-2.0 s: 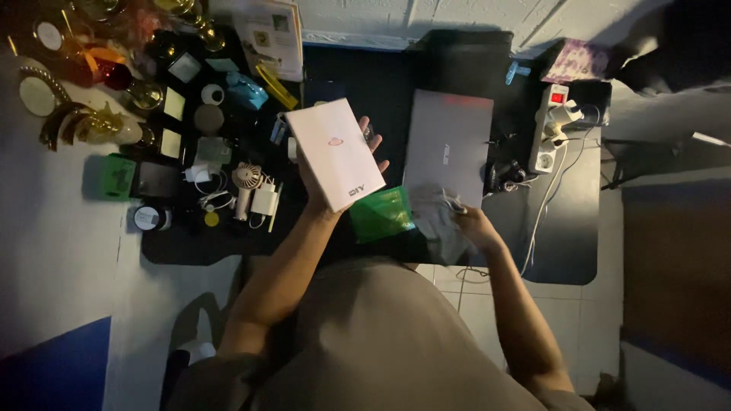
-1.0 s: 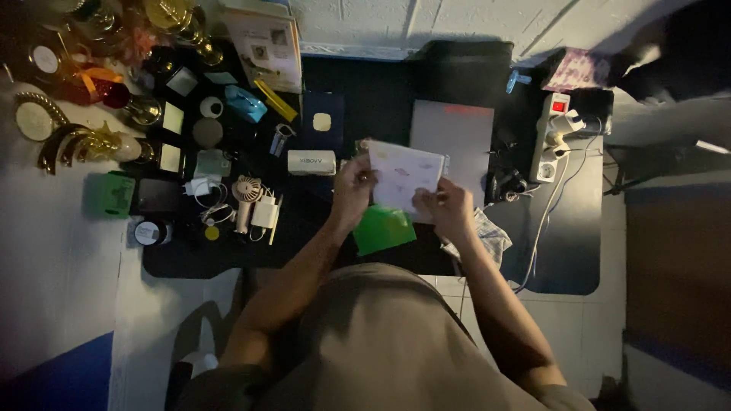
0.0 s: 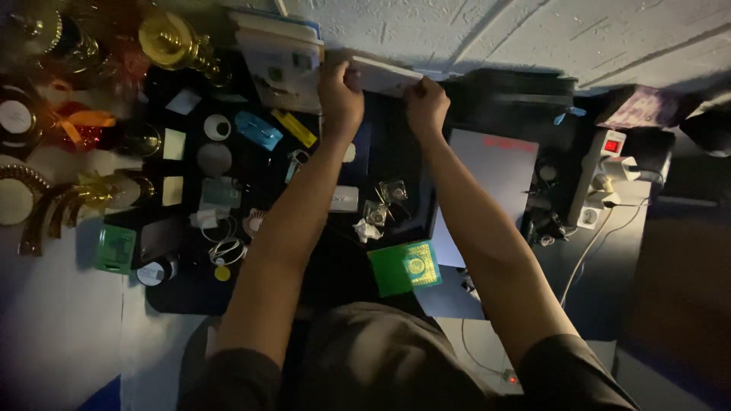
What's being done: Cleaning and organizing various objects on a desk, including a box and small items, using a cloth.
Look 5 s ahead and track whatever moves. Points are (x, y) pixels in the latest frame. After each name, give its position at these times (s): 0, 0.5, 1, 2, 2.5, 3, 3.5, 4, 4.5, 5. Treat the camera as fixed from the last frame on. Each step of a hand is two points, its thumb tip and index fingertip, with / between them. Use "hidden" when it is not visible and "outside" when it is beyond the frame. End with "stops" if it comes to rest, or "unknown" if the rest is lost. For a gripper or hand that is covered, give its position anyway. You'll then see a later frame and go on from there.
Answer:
green book: (403, 267) (403, 267) (403, 267) (410, 271) (416, 267) (427, 278) (433, 277) (436, 276) (458, 305) (454, 274)
gray checked cloth: (471, 285) (471, 285) (471, 285) (471, 285) (471, 285) (471, 285) (490, 285) (514, 301) (481, 257) (477, 270)
left hand: (352, 76)/(349, 62) (371, 83)/(345, 49) (371, 141)/(363, 124) (400, 298)/(406, 260) (416, 303)/(405, 252) (438, 315)/(425, 257) (432, 301)/(440, 272) (410, 273)/(436, 258) (436, 274)/(487, 284) (439, 280)/(485, 265)
right hand: (409, 88)/(418, 89) (412, 73)/(419, 61) (435, 163)/(436, 157) (425, 284)/(436, 278) (430, 291)/(427, 283) (450, 282)/(453, 277) (478, 297)/(515, 287) (531, 312)/(539, 305) (471, 277)/(493, 247) (453, 311)/(479, 268)

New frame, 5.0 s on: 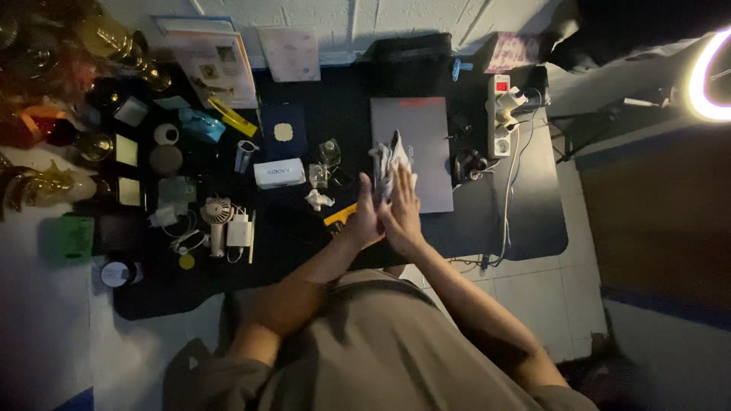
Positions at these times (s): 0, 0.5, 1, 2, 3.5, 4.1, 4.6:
green book: (380, 183) (399, 190) (409, 214) (363, 180) (356, 113) (292, 61) (293, 63)
gray checked cloth: (392, 166) (421, 159) (414, 158) (384, 160) (479, 214) stops
left hand: (361, 177)/(402, 167) (402, 186)/(402, 181) (399, 192)/(396, 165) (346, 157)/(367, 133) (337, 111)/(321, 80) (262, 58)/(256, 44) (264, 56)/(258, 49)
right hand: (382, 205)/(396, 168) (422, 169)/(413, 158) (411, 192)/(402, 172) (383, 190)/(384, 166) (377, 106)/(381, 99) (313, 53)/(316, 42) (315, 54)/(319, 49)

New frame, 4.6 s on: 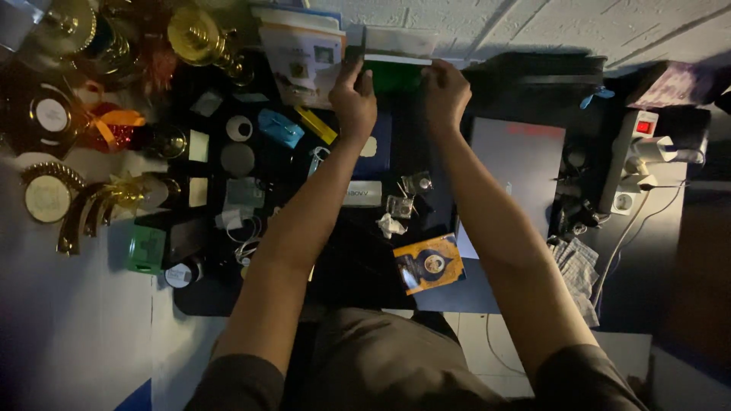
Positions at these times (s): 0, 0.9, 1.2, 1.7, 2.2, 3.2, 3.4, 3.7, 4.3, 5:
orange and black book: (429, 264) (429, 264) (429, 264) (422, 269) (420, 261) (462, 242) (465, 243) (460, 244) (478, 244) (516, 223)
gray checked cloth: (577, 276) (577, 276) (577, 276) (577, 276) (577, 276) (563, 284) (566, 286) (595, 285) (511, 260) (530, 266)
left hand: (369, 69)/(362, 57) (382, 88)/(356, 57) (373, 141)/(360, 115) (434, 290)/(426, 263) (426, 291)/(427, 257) (458, 263)/(462, 252) (461, 264)/(467, 248) (459, 267)/(471, 245) (470, 265)/(512, 259) (524, 320)/(533, 244)
right hand: (429, 71)/(434, 63) (429, 89)/(441, 64) (448, 134)/(447, 126) (457, 257)/(459, 251) (454, 285)/(455, 279) (541, 281)/(569, 274) (528, 285)/(566, 269) (575, 278)/(600, 279) (500, 283)/(519, 253) (539, 279)/(512, 248)

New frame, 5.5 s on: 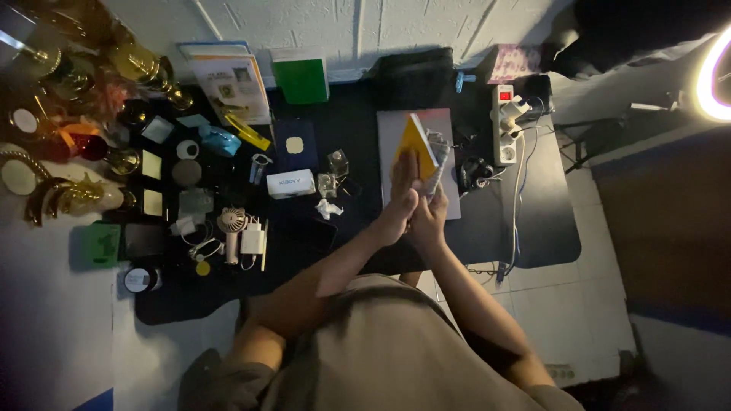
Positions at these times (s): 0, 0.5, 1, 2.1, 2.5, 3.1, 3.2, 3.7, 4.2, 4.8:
orange and black book: (416, 154) (412, 191) (393, 197) (413, 179) (409, 186) (405, 189) (411, 198) (417, 198) (416, 196) (393, 176)
gray checked cloth: (436, 162) (446, 193) (409, 186) (414, 170) (436, 175) (425, 175) (438, 159) (431, 151) (437, 150) (424, 156)
left hand: (408, 193)/(406, 154) (390, 187)/(402, 171) (379, 183)/(407, 187) (359, 174)/(419, 178) (356, 174)/(415, 176) (359, 173)/(417, 179) (367, 183)/(419, 185) (418, 216)/(422, 194) (409, 215)/(417, 193) (387, 171)/(391, 167)
right hand: (416, 187)/(418, 169) (440, 182)/(438, 185) (403, 214)/(407, 187) (395, 200)/(391, 175) (427, 196)/(428, 173) (409, 200)/(410, 180) (432, 180)/(438, 158) (447, 172)/(439, 155) (446, 168)/(443, 156) (428, 176)/(430, 150)

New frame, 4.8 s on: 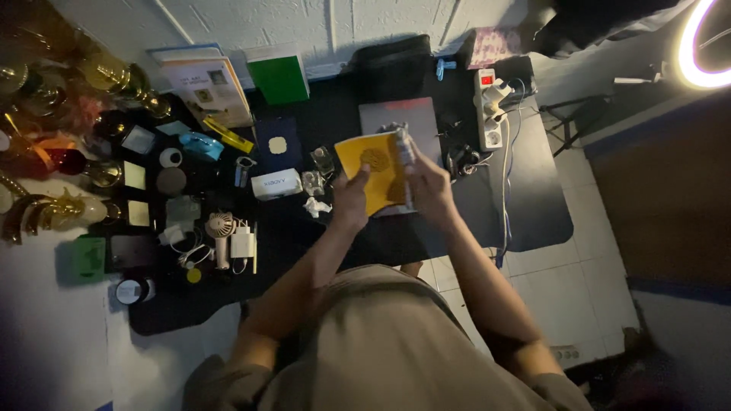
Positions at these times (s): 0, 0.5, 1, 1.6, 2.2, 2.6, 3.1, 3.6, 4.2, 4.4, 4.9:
orange and black book: (373, 171) (355, 149) (357, 152) (365, 147) (397, 194) (376, 177) (367, 165) (359, 170) (368, 176) (357, 163) (377, 174)
gray checked cloth: (402, 148) (405, 180) (396, 161) (382, 203) (410, 236) (402, 230) (425, 160) (390, 164) (419, 156) (394, 182) (434, 152)
left hand: (367, 166)/(371, 162) (344, 148)/(336, 142) (349, 154)/(347, 145) (361, 162)/(356, 155) (384, 212)/(368, 141) (379, 175)/(376, 173) (366, 167)/(362, 161) (365, 169)/(360, 162) (368, 175)/(364, 166) (359, 166)/(356, 158) (360, 166)/(371, 161)
right hand: (406, 168)/(406, 142) (416, 191)/(412, 163) (405, 175)/(404, 148) (387, 177)/(375, 177) (402, 191)/(394, 194) (407, 189)/(396, 185) (436, 156)/(431, 148) (395, 174)/(400, 149) (430, 170)/(430, 145) (404, 189)/(401, 160) (435, 160)/(446, 140)

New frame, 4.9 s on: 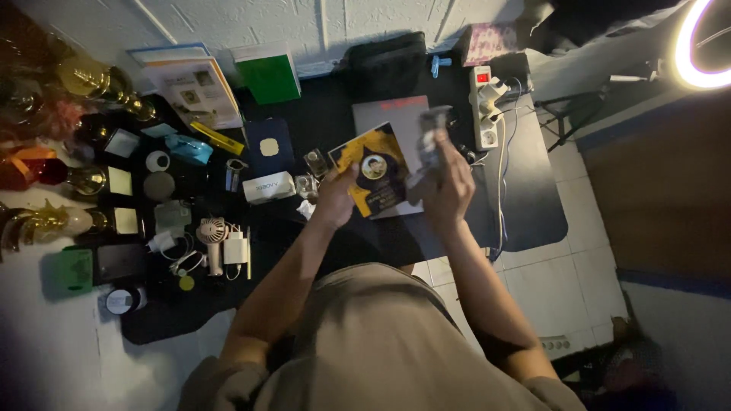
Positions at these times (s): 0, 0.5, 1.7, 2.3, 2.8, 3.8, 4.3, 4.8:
orange and black book: (371, 171) (372, 161) (362, 137) (382, 148) (374, 165) (378, 148) (364, 145) (360, 144)
gray checked cloth: (428, 148) (390, 152) (387, 162) (390, 146) (406, 208) (390, 154) (376, 172) (391, 160)
left hand: (354, 164)/(364, 158) (338, 170)/(380, 158) (307, 158)/(368, 145) (334, 157)/(380, 140) (371, 169)/(362, 150) (335, 165)/(375, 151) (312, 164)/(365, 158) (317, 175)/(367, 148)
right hand: (430, 157)/(440, 136) (382, 189)/(379, 164) (351, 221)/(367, 172) (374, 184)/(384, 153) (402, 178)/(403, 159) (367, 206)/(355, 179) (357, 218)/(344, 189) (374, 187)/(374, 155)

